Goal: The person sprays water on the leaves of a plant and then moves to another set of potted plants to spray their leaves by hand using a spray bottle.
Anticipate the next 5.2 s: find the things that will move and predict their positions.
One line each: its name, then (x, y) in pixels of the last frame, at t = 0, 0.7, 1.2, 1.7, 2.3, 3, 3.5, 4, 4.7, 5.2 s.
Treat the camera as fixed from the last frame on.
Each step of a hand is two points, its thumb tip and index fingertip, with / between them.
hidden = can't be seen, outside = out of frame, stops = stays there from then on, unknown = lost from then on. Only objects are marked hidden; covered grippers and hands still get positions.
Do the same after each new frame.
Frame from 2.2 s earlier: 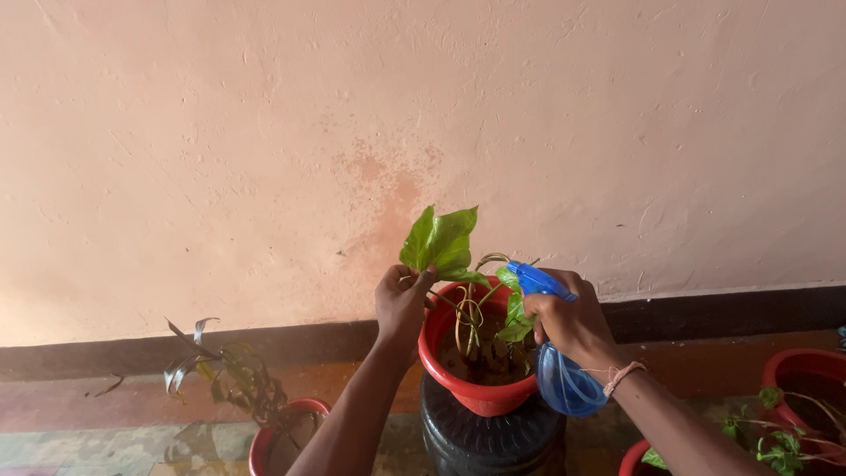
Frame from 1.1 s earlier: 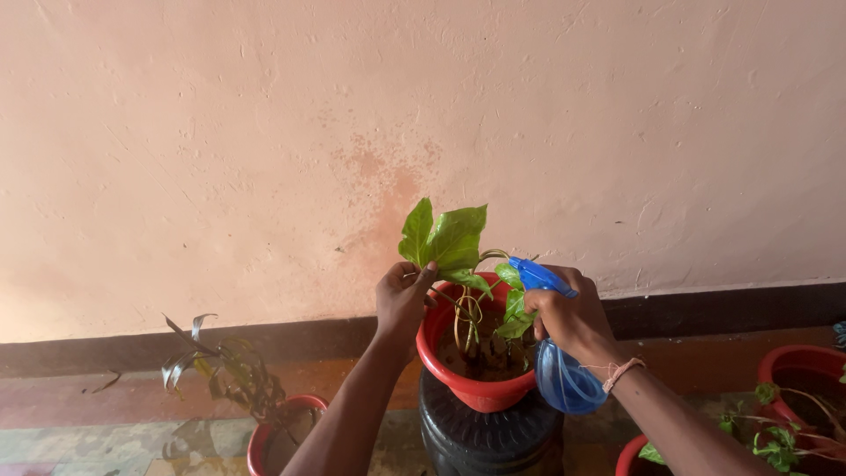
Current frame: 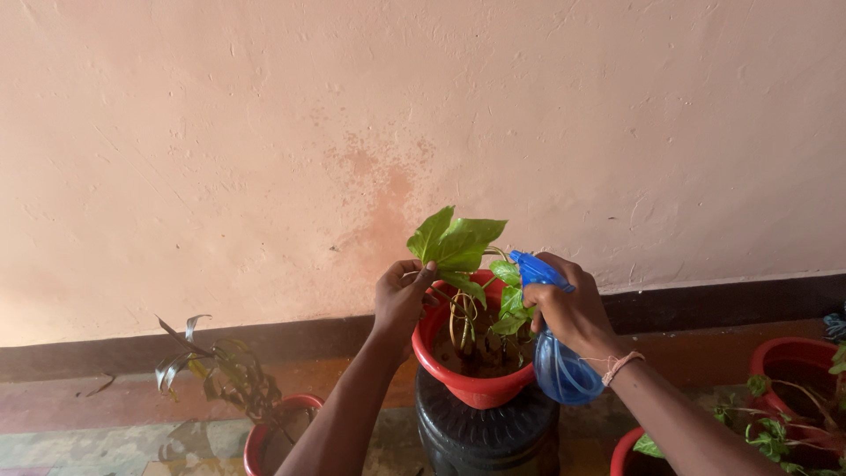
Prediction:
blue spray bottle: (558, 340) (567, 355) (576, 350) (597, 349) (608, 359) (602, 361) (603, 368) (617, 369) stops
left hand: (432, 265)/(429, 268) (432, 264)/(431, 269) (430, 262)/(433, 268) (425, 252)/(412, 258) (490, 294)/(489, 289) (490, 298)/(482, 285) (485, 287)/(488, 284) (488, 283)/(490, 287) stops
right hand: (530, 293)/(521, 283) (524, 314)/(525, 298) (536, 308)/(526, 294) (561, 301)/(552, 277) (563, 312)/(554, 306) (561, 313)/(556, 318) (558, 321)/(557, 284) (569, 325)/(561, 296) (566, 326)/(572, 297) (568, 320)/(559, 306)

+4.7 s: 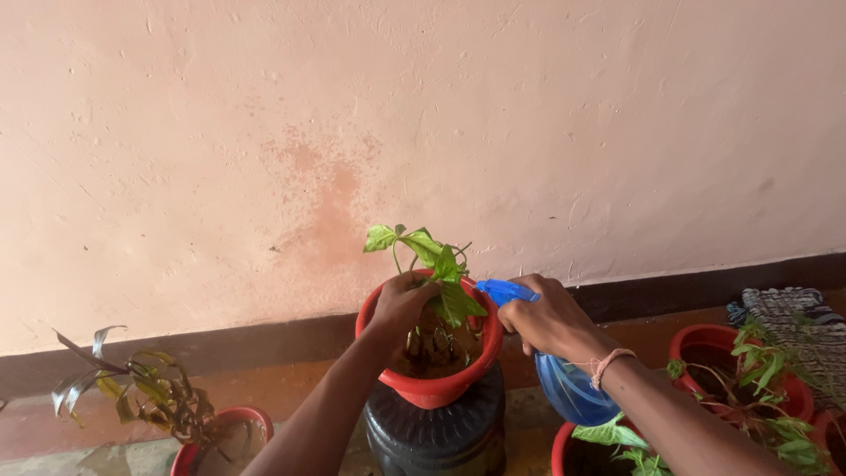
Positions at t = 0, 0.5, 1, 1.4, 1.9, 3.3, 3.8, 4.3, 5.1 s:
right hand: (512, 324)/(516, 295) (514, 318)/(505, 304) (520, 318)/(521, 322) (515, 319)/(499, 298) (519, 320)/(514, 307) (505, 315)/(500, 311) (503, 315)/(500, 317) (501, 315)/(498, 321) (509, 320)/(524, 331)

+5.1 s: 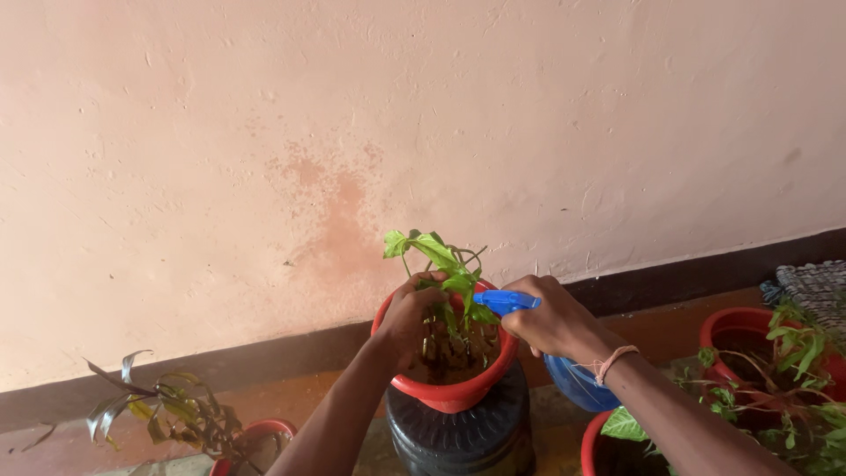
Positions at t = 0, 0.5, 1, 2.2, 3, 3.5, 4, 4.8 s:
left hand: (443, 294)/(446, 277) (442, 298)/(448, 276) (440, 296)/(446, 277) (431, 275)/(439, 287) (449, 292)/(451, 285) (442, 297)/(442, 295) (437, 296)/(440, 282) (435, 298)/(452, 292)
right hand: (513, 319)/(529, 329) (511, 324)/(507, 327) (518, 326)/(511, 328) (521, 317)/(516, 316) (525, 310)/(514, 300) (526, 314)/(528, 320) (524, 316)/(517, 320) (522, 319)/(518, 314)

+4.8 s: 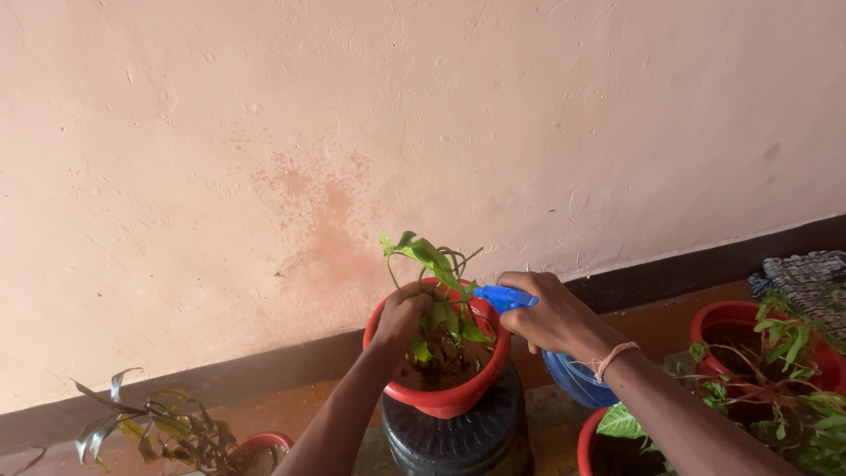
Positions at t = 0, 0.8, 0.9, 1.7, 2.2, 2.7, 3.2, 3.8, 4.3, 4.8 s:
left hand: (428, 303)/(444, 297) (449, 308)/(451, 299) (447, 310)/(449, 302) (443, 294)/(444, 288) stops
right hand: (513, 321)/(510, 316) (518, 318)/(527, 330) (520, 320)/(530, 331) (521, 318)/(526, 330) (514, 316)/(516, 320) (516, 314)/(502, 300) (522, 310)/(508, 308) (521, 311)/(505, 300) (526, 307)/(514, 299) (505, 317)/(492, 307)

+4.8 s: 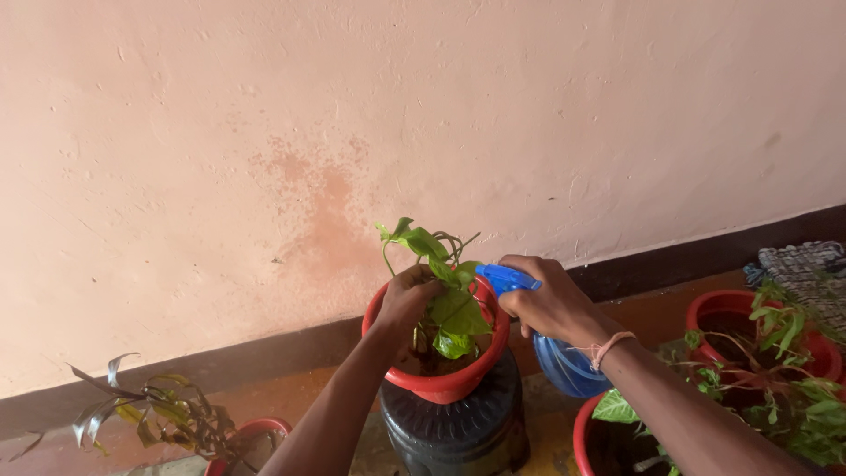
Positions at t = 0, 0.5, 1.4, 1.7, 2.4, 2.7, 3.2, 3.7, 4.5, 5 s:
left hand: (444, 283)/(448, 278) (443, 283)/(449, 274) (443, 284)/(437, 267) (442, 284)/(441, 271) (442, 282)/(444, 276) (442, 283)/(445, 276) (443, 281)/(441, 278) (441, 284)/(444, 272) (450, 293)/(453, 279) (424, 280)/(437, 253)
right hand: (506, 302)/(493, 292) (512, 301)/(498, 287) (505, 311)/(501, 317) (509, 308)/(508, 315) (503, 304)/(499, 311) (511, 300)/(503, 296) (507, 302)/(494, 282) (515, 304)/(505, 293) (511, 311)/(501, 305) (522, 311)/(512, 307)

